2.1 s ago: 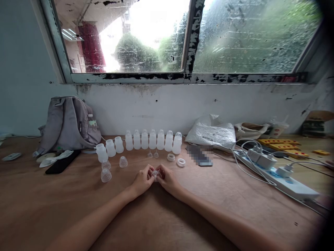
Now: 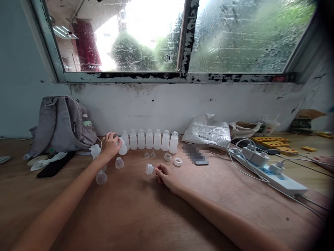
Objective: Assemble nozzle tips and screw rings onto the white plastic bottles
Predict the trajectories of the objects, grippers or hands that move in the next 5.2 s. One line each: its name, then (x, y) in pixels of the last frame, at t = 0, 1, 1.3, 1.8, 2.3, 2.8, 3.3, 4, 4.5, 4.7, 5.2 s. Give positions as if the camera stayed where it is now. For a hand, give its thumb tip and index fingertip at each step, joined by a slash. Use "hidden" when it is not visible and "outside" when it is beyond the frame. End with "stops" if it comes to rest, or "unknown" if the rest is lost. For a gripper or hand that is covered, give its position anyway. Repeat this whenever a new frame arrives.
white screw ring with clear nozzle tip: (150, 169) (154, 164) (155, 165) (153, 168) (153, 168) (153, 169) (153, 171) (153, 171) stops
white plastic bottle: (122, 148) (141, 172) (140, 172) (140, 171) (140, 172) (139, 172) (140, 174) (140, 174) (139, 177) stops
left hand: (121, 142)/(120, 142) (142, 179)/(141, 167) (139, 178)/(138, 164) (138, 177)/(138, 167) (138, 177)/(138, 167) (138, 178)/(138, 167) (140, 180)/(139, 168) (140, 180)/(140, 169) (140, 177)/(139, 175) (142, 184)/(140, 175) (142, 183)/(140, 173)
right hand: (155, 169)/(156, 171) (159, 165)/(160, 166) (160, 165)/(160, 166) (159, 165)/(159, 167) (159, 165)/(159, 168) (159, 165)/(159, 170) (159, 164)/(160, 174) (159, 164)/(161, 175) (152, 175)/(150, 169) (153, 172)/(154, 176) (153, 171)/(152, 170)

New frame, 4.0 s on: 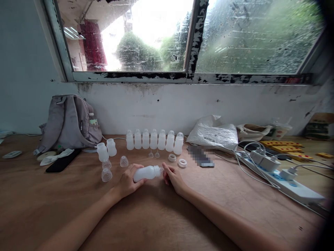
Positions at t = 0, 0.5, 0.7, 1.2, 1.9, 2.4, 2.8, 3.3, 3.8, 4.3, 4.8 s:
white screw ring with clear nozzle tip: (158, 171) (157, 173) (158, 175) (158, 173) (159, 175) (158, 164) (159, 162) (163, 155) (153, 159) (149, 171) (147, 175)
white plastic bottle: (145, 173) (144, 176) (146, 178) (146, 176) (147, 179) (150, 173) (154, 178) (165, 170) (163, 171) (161, 176) (160, 178)
clear dome cap: (106, 176) (106, 176) (106, 176) (106, 176) (106, 176) (106, 176) (106, 176) (106, 176) (110, 175) (138, 168) (142, 175)
left hand: (145, 179)/(145, 168) (145, 176)/(143, 175) (146, 183)/(145, 175) (147, 182)/(145, 172) (147, 185)/(146, 173) (147, 182)/(149, 168) (152, 186)/(153, 177) (139, 171)/(141, 168) (118, 169)/(113, 167) (135, 164)/(137, 160) (141, 172)/(143, 169)
right hand: (164, 164)/(166, 175) (157, 175)/(155, 168) (158, 172)/(159, 176) (158, 171)/(156, 169) (158, 172)/(158, 174) (161, 170)/(159, 165) (157, 177)/(153, 172) (164, 167)/(160, 164) (163, 169)/(160, 163) (162, 171)/(158, 169) (160, 176)/(156, 173)

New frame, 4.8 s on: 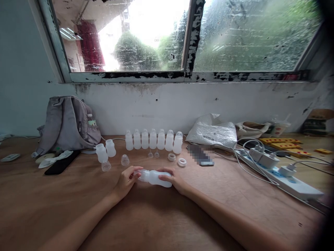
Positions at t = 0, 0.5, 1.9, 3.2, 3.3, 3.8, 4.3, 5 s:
white screw ring with clear nozzle tip: (146, 176) (145, 184) (141, 167) (120, 137) stops
white plastic bottle: (160, 178) (159, 187) (151, 181) (121, 144) stops
clear dome cap: (142, 175) (141, 184) (139, 165) (120, 133) stops
clear nozzle tip: (150, 153) (150, 153) (150, 153) (150, 153) (150, 153) (150, 153) (150, 155) (151, 171)
white screw ring: (172, 157) (172, 157) (172, 157) (172, 157) (172, 157) (172, 157) (172, 157) (160, 159)
left hand: (140, 173)/(143, 170) (138, 180)/(142, 179) (140, 159)/(141, 158) (123, 134)/(122, 131) (123, 134)/(121, 130) (140, 150)/(142, 148) (152, 156)/(150, 155) (151, 173)/(151, 171)
right hand: (160, 176)/(156, 173) (159, 177)/(155, 181) (154, 182)/(153, 171) (152, 183)/(151, 181) (152, 183)/(152, 181) (154, 180)/(154, 177) (173, 158)/(173, 154) (164, 163)/(160, 159)

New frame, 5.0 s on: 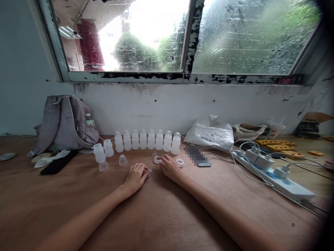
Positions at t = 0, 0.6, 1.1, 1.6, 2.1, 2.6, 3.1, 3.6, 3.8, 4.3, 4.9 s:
white screw ring: (158, 160) (156, 163) (149, 172) (150, 172) (149, 173) (149, 174) (149, 172) (150, 172) (150, 173) (149, 176) (150, 173)
left hand: (149, 173)/(149, 172) (148, 173)/(148, 172) (139, 168)/(143, 164) (145, 172)/(148, 172) (148, 172)/(149, 168) (148, 170)/(149, 171) (147, 167)/(147, 167) (149, 173)/(150, 171) (149, 173)/(150, 172) (148, 175)/(147, 176) (148, 178)/(151, 172)
right hand: (162, 163)/(158, 160) (159, 167)/(156, 164) (150, 176)/(149, 164) (150, 178)/(147, 167) (153, 176)/(149, 165) (156, 175)/(149, 171) (152, 173)/(151, 170) (152, 174)/(150, 170) (153, 173)/(151, 171) (151, 175)/(150, 174) (154, 175)/(151, 170)

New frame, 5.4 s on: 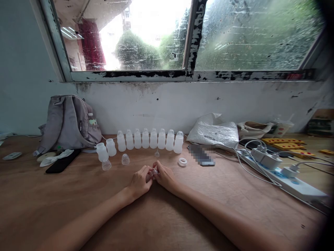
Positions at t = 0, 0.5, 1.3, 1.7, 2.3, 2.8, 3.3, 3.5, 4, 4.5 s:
clear nozzle tip: (154, 172) (154, 172) (149, 167) (148, 169) (149, 174) (149, 174) (152, 167) (151, 168) (152, 168) (158, 158)
white screw ring: (155, 172) (155, 172) (148, 167) (145, 169) (147, 172) (146, 172) (148, 165) (148, 167) (149, 167) (155, 157)
white plastic bottle: (111, 147) (111, 147) (111, 147) (111, 147) (111, 147) (111, 147) (112, 148) (112, 150) (119, 143) (142, 162)
left hand: (151, 177)/(154, 173) (151, 178)/(154, 173) (146, 168)/(147, 165) (145, 164)/(149, 165) (151, 171)/(150, 174) (151, 171)/(151, 173) (117, 141)/(116, 138) (114, 141)/(113, 139) (118, 137)/(117, 136) (143, 157)/(142, 149)
right hand: (156, 173)/(153, 168) (156, 173)/(153, 169) (154, 169)/(151, 165) (152, 172)/(152, 172) (153, 180)/(153, 181) (153, 179)/(153, 181) (154, 169)/(156, 173) (153, 170)/(156, 174) (154, 169)/(157, 173) (161, 161)/(161, 164)

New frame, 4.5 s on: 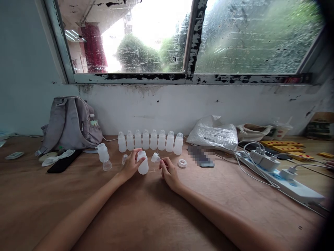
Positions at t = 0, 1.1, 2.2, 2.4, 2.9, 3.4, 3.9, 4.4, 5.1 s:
clear nozzle tip: (158, 159) (159, 161) (157, 162) (157, 162) (156, 155) (157, 158) (158, 158) (158, 159) (145, 149)
white screw ring: (155, 158) (156, 160) (154, 164) (154, 164) (153, 159) (154, 162) (156, 161) (156, 163) (146, 153)
white plastic bottle: (142, 162) (146, 164) (145, 169) (145, 170) (143, 173) (145, 175) (146, 176) (150, 177) (147, 166)
left hand: (144, 158)/(142, 150) (147, 167)/(145, 157) (150, 172)/(149, 161) (150, 174)/(149, 163) (143, 162)/(152, 168) (146, 164)/(155, 171) (145, 163)/(157, 172) (152, 169)/(156, 174) (145, 165)/(146, 158)
right hand: (161, 162)/(161, 165) (162, 162)/(161, 161) (158, 164)/(156, 157) (155, 166)/(154, 165) (157, 164)/(151, 155) (156, 162)/(151, 156) (158, 161)/(151, 157) (160, 161)/(153, 159) (152, 172)/(149, 162)

